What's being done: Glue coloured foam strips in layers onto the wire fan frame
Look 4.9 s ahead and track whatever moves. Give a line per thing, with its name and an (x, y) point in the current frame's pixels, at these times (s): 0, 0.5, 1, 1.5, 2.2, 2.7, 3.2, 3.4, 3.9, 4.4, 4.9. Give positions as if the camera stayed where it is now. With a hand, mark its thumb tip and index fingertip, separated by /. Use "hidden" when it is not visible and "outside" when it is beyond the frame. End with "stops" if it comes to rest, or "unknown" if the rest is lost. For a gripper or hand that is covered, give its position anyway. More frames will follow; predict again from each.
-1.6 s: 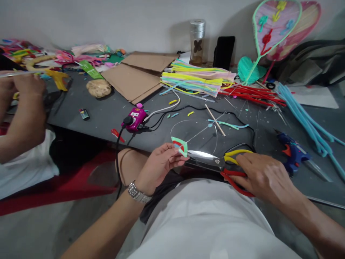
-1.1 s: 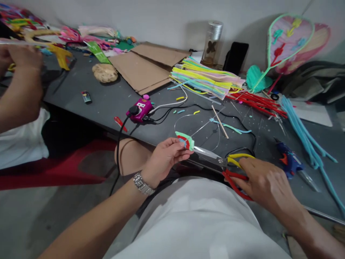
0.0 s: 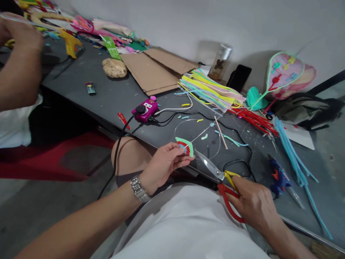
wire fan frame with layered coloured strips: (197, 137) (190, 134) (188, 160) (223, 156) (231, 137) (225, 144) (222, 147) (219, 147) (204, 141) (207, 150) (206, 151)
scissors with red and yellow handles: (224, 181) (295, 178) (313, 189) (316, 194) stops
left hand: (188, 149)/(183, 151) (181, 146)/(176, 143) (196, 141)/(187, 136) (233, 131)/(228, 126) (212, 99)/(207, 103) (226, 119)/(219, 120) (230, 126)/(220, 130) (224, 130)/(215, 128) (207, 122)/(200, 123) (211, 135)/(207, 134) (212, 139)/(207, 142)
right hand: (224, 188)/(235, 194) (291, 176)/(300, 189) (322, 191)/(326, 207) (278, 155)/(256, 157) (256, 121)/(250, 130) (248, 126)/(242, 134) (231, 133)/(225, 131) (226, 142)/(221, 145) unknown

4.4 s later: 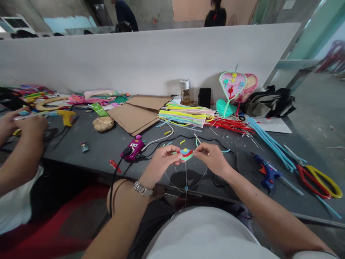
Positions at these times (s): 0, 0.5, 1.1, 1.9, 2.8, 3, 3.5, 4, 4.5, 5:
wire fan frame with layered coloured strips: (186, 168) (185, 170) (188, 165) (196, 146) stops
left hand: (184, 155)/(183, 154) (186, 157)/(184, 161) (187, 151)/(188, 153) (194, 131)/(194, 132) stops
right hand: (193, 152)/(195, 154) (189, 155)/(193, 157) (198, 143)/(196, 149) (219, 131)/(214, 131) (213, 138)/(212, 136) (215, 137)/(214, 134) (214, 137)/(215, 135) (216, 136)/(214, 135) (219, 139)/(214, 141) (216, 138)/(212, 139)

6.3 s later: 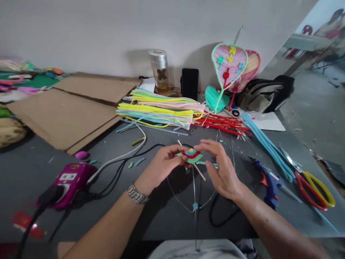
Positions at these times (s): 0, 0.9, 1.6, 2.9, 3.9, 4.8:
left hand: (191, 157)/(192, 153) (188, 159)/(189, 154) (187, 158)/(189, 152) (183, 154)/(187, 151) stops
right hand: (208, 161)/(199, 147) (212, 164)/(203, 154) (212, 159)/(202, 155) (186, 129)/(186, 131) (192, 125)/(189, 125) (195, 125)/(191, 126)

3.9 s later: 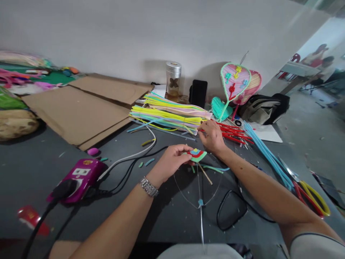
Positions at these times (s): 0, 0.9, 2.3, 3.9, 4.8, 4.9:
wire fan frame with layered coloured strips: (198, 176) (199, 176) (196, 171) (196, 168) (228, 243) (228, 243)
left hand: (194, 156)/(197, 154) (194, 157)/(197, 155) (192, 151)/(193, 147) (184, 152)/(182, 145) (220, 233)/(207, 206) (221, 235)/(206, 208)
right hand: (200, 131)/(197, 131) (203, 131)/(199, 132) (203, 125)/(207, 126) unknown

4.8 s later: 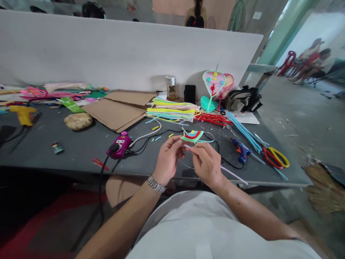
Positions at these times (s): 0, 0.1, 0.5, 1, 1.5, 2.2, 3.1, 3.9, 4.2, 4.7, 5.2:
long pale pink strip: (222, 168) (216, 162) (216, 166) (216, 171) (217, 153) (225, 140) (212, 160) (185, 146) (186, 147) (198, 151) (211, 154)
left hand: (186, 140)/(184, 138) (186, 141)/(183, 138) (186, 144)/(184, 138) (183, 140)/(182, 144) (181, 138)/(178, 143) (178, 135)/(176, 140) (176, 135)/(173, 137) (180, 138)/(175, 139) stops
right hand: (196, 151)/(187, 150) (194, 149)/(186, 149) (191, 146)/(184, 144) (190, 152)/(183, 149) (202, 150)/(195, 150) (201, 142)/(195, 143) (189, 149)/(184, 148) (191, 150)/(188, 153) (193, 148)/(190, 153) stops

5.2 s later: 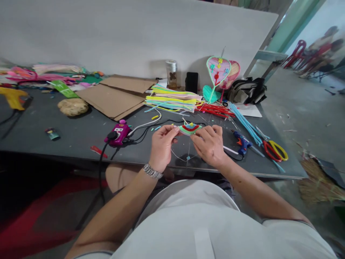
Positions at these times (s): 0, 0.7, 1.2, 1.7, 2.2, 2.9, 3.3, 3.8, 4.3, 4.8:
long pale pink strip: (213, 145) (224, 122) (212, 118) (210, 114) (213, 115) (219, 124) (218, 126) (215, 122) (217, 118) (214, 124)
right hand: (194, 137)/(192, 141) (191, 139)/(194, 142) (188, 145)/(189, 140) (190, 136)/(191, 138) (194, 133)/(195, 137) (192, 137)/(192, 140) (197, 136)/(197, 140) (195, 136)/(196, 139) (190, 139)/(192, 140) (194, 137)/(196, 141)

